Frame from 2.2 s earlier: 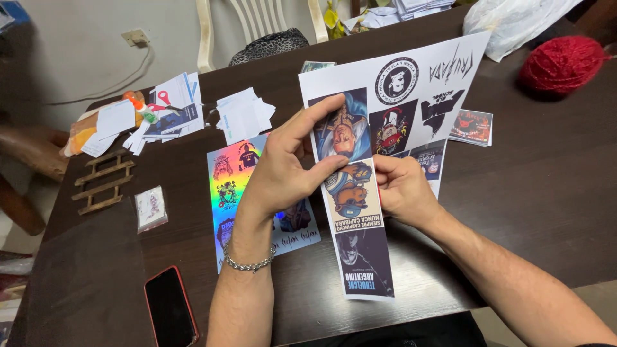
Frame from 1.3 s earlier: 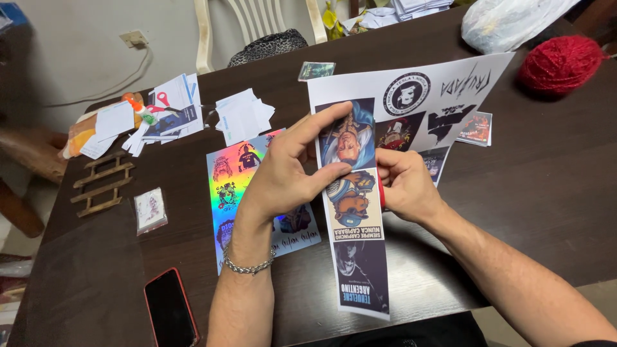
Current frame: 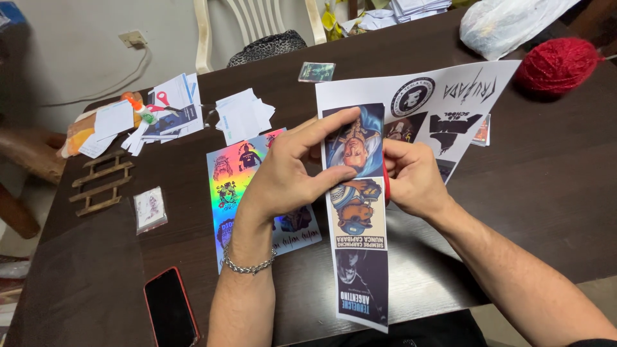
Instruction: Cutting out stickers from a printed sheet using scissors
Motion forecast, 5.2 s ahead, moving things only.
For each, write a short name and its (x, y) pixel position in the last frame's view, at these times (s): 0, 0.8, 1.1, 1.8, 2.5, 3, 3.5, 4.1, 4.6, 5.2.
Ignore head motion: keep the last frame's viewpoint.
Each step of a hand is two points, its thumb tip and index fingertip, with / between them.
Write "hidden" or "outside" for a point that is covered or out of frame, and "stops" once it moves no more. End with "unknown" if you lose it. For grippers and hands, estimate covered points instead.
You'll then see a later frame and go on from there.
red-handled scissors: (386, 169) (388, 155) (387, 153) (382, 142) (406, 105) (434, 115) (421, 124) (424, 123) (373, 158) (375, 156)
strip of three stickers: (358, 212) (361, 214) (358, 217) (354, 217) (328, 208) (324, 151) (307, 135) (262, 126) (277, 121) (281, 122)
white printed sticker sheet: (436, 133) (440, 133) (439, 136) (431, 140) (412, 204) stops
left hand: (355, 170)/(354, 113) (357, 176)/(360, 118) (355, 175)/(358, 119) (352, 177)/(356, 121) (349, 163)/(347, 98) (408, 158)/(391, 123) (373, 134)/(361, 124) (332, 116)/(319, 101) (342, 123)/(326, 104) (354, 121)/(356, 119)
right hand: (354, 180)/(353, 161) (356, 177)/(355, 155) (357, 173)/(358, 158) (352, 165)/(350, 142) (372, 128)/(384, 108) (404, 113)/(410, 114) (388, 129)/(398, 123) (392, 128)/(402, 122) (354, 178)/(352, 158) (356, 173)/(356, 158)

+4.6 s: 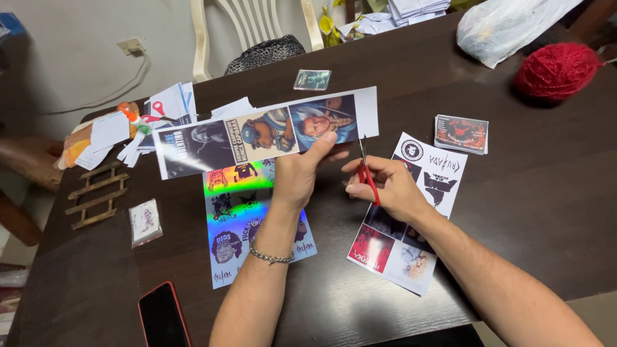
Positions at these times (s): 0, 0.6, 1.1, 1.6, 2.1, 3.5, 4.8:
red-handled scissors: (366, 169) (368, 167) (368, 167) (369, 166) (370, 166) (380, 161) (382, 160)
strip of three stickers: (268, 134) (271, 137) (273, 138) (272, 139) (273, 141) (284, 141) (286, 139)
left hand: (333, 135)/(317, 116) (344, 135)/(347, 131) (333, 131)/(333, 125) (335, 140)/(331, 130) (336, 135)/(337, 131) (337, 137)/(339, 150) (337, 143)/(340, 156)
right hand: (347, 190)/(345, 168) (349, 185)/(349, 169) (348, 183)/(348, 169) (348, 184)/(349, 173) (349, 185)/(352, 175) (359, 174)/(359, 165) (358, 171)/(361, 170)

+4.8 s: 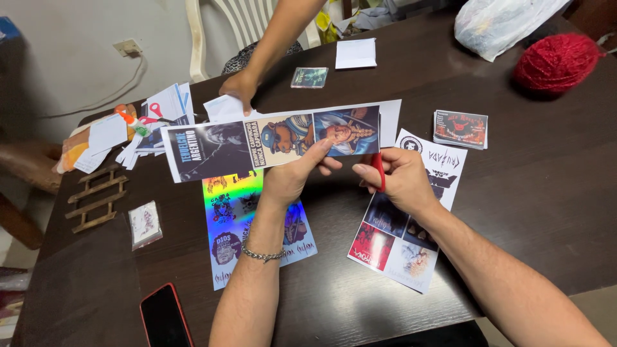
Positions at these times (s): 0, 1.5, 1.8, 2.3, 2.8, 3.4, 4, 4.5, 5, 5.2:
red-handled scissors: (380, 157) (385, 155) (383, 151) (398, 135) (376, 152) (382, 150) (380, 153) (381, 153) (356, 172) (347, 183)
strip of three stickers: (282, 139) (288, 140) (283, 137) (297, 139) (311, 102) (323, 97) (322, 99) (325, 99) (275, 81) (278, 81)
small white paper offcut: hidden hidden (387, 82) (371, 133) stops
left hand: (334, 141)/(336, 154) (340, 147)/(336, 161) (334, 143)/(333, 156) (341, 162)/(336, 153) (319, 124)/(315, 146) (333, 134)/(330, 144) (332, 135)/(328, 147) (347, 154)/(341, 163) (317, 133)/(313, 142) (314, 136)/(309, 143)
right hand: (355, 169)/(359, 167) (361, 167)/(366, 161) (360, 164)/(363, 161) (367, 151)/(377, 135) (351, 175)/(359, 157) (353, 169)/(366, 151) (351, 169)/(365, 152) (351, 169)/(365, 152) (341, 193)/(342, 176) (337, 205)/(336, 189)

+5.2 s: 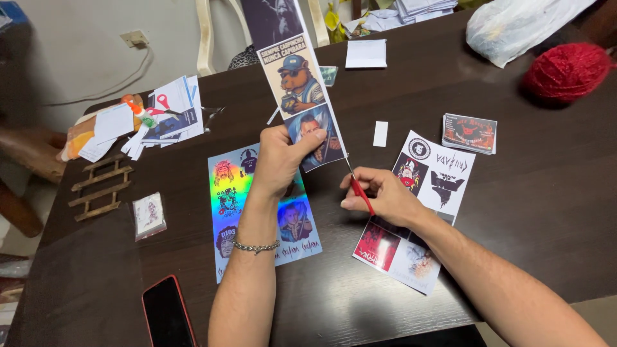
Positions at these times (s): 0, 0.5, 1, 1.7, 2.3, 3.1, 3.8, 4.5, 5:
strip of three stickers: (294, 77) (303, 80) (306, 82) (306, 82) (306, 79) (308, 78) (319, 88) (318, 88) (324, 93)
left hand: (326, 134)/(321, 141) (332, 136)/(326, 142) (336, 135)/(328, 141) (335, 135)/(328, 142) (340, 134)/(330, 141) (341, 133)/(333, 142) (340, 149)/(336, 162) (338, 151)/(333, 165) (343, 153)/(338, 167)

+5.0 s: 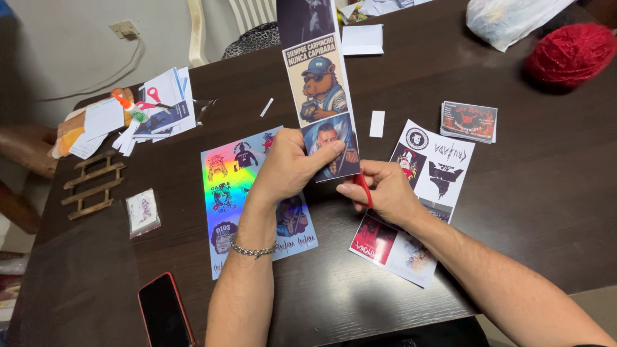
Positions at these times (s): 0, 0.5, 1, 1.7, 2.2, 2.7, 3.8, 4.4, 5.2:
strip of three stickers: (316, 82) (321, 84) (312, 88) (327, 97) (333, 101) (334, 104) (329, 119) (335, 125) (327, 134)
left hand: (338, 145)/(332, 159) (341, 146)/(335, 159) (332, 130)/(329, 145) (342, 139)/(337, 153) (346, 145)/(341, 158) (347, 147)/(340, 160) (339, 135)/(332, 154) (348, 138)/(339, 157) (334, 127)/(332, 140)
right hand: (339, 191)/(343, 188) (340, 188)/(345, 187) (338, 191)/(340, 187) (342, 191)/(341, 179) (345, 188)/(343, 179) (347, 186)/(349, 178) (341, 186)/(343, 176) (339, 186)/(337, 165) (339, 194)/(340, 186)

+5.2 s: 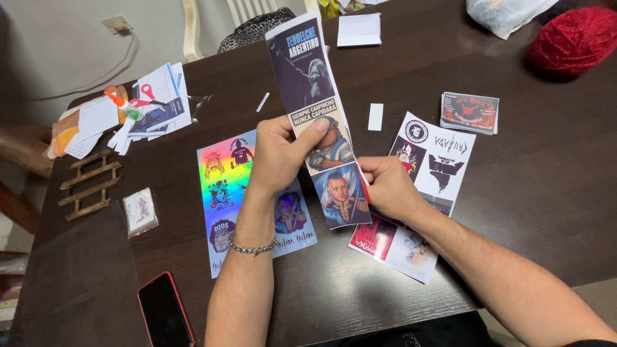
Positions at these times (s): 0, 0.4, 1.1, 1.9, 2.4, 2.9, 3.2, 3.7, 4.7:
strip of three stickers: (323, 130) (330, 141) (329, 140) (337, 150) (333, 153) (340, 162) (339, 161) (338, 169) (344, 177)
left hand: (330, 123)/(328, 136) (336, 131)/(333, 145) (338, 131)/(332, 148) (342, 138)/(333, 155) (332, 129)/(330, 143) (339, 134)/(338, 146) (337, 135)/(338, 146) (328, 128)/(329, 136) (336, 134)/(334, 146)

